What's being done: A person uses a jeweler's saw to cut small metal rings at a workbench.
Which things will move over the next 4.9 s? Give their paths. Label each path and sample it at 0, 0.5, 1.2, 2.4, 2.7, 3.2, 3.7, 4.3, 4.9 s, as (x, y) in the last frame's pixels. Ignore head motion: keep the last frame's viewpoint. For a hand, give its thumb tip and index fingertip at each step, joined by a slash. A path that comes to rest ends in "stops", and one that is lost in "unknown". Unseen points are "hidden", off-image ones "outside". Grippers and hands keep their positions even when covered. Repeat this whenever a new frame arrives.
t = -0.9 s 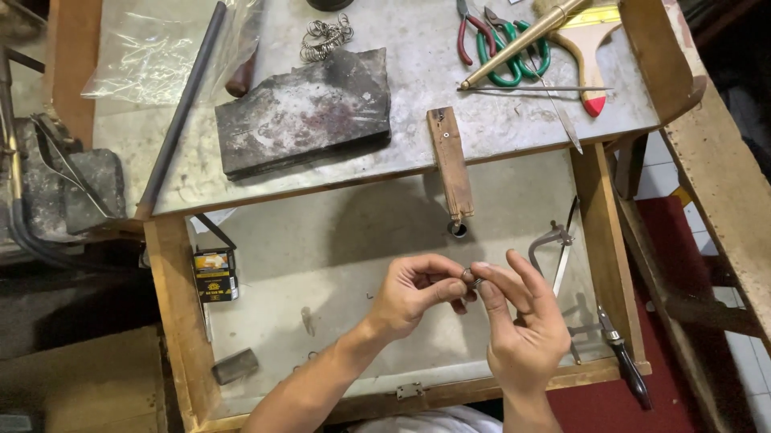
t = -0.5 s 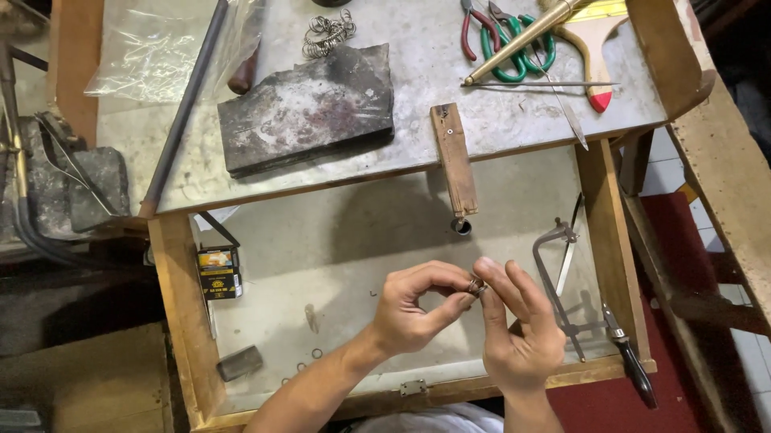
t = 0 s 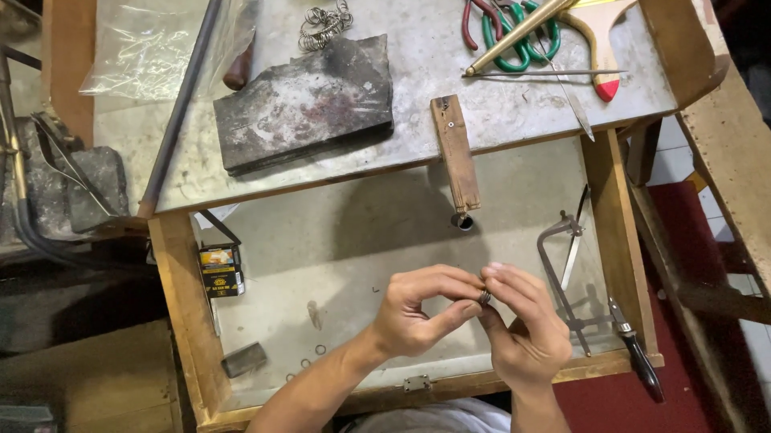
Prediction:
small coil of metal rings: (484, 296) (485, 301) (484, 310) (485, 302) (484, 296) (484, 294) (495, 318) (561, 325) (561, 325)
short black tube: (463, 221) (463, 221) (463, 221) (463, 221) (463, 221) (463, 221) (463, 221) (463, 221) (480, 229)
left hand: (478, 308)/(480, 299) (477, 309)/(479, 300) (476, 314)/(479, 306) (477, 310)/(478, 302) (477, 304)/(479, 297) (476, 303)/(479, 295) (446, 268)/(453, 269) (447, 261)/(455, 261) (444, 258)/(451, 256)
right hand: (475, 302)/(489, 285) (472, 305)/(487, 288) (472, 312)/(487, 294) (472, 306)/(485, 289) (473, 305)/(483, 282) (473, 304)/(482, 280) (496, 331)/(496, 307) (476, 256)/(492, 235) (472, 232)/(491, 225)

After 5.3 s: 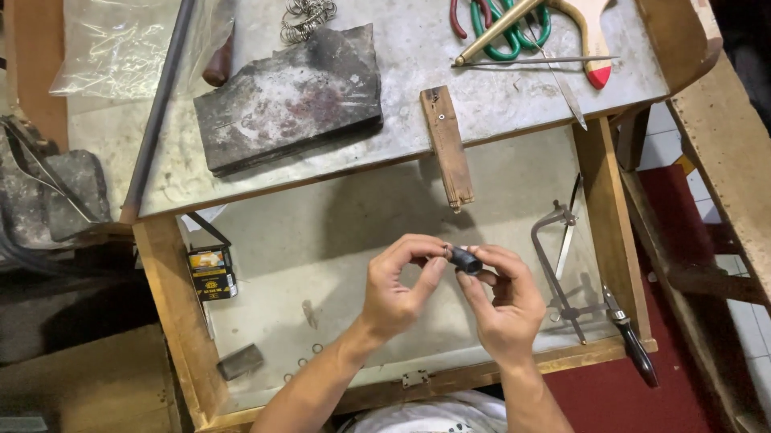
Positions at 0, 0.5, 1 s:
short black tube: (465, 260) (470, 272) (474, 285)
single small metal ring: (447, 250) (456, 266) (461, 268)
left hand: (442, 259)/(446, 255) (454, 275)/(455, 269) (453, 274)/(457, 268)
right hand: (463, 276)/(479, 255) (469, 287)/(482, 264) (482, 283)/(474, 254)

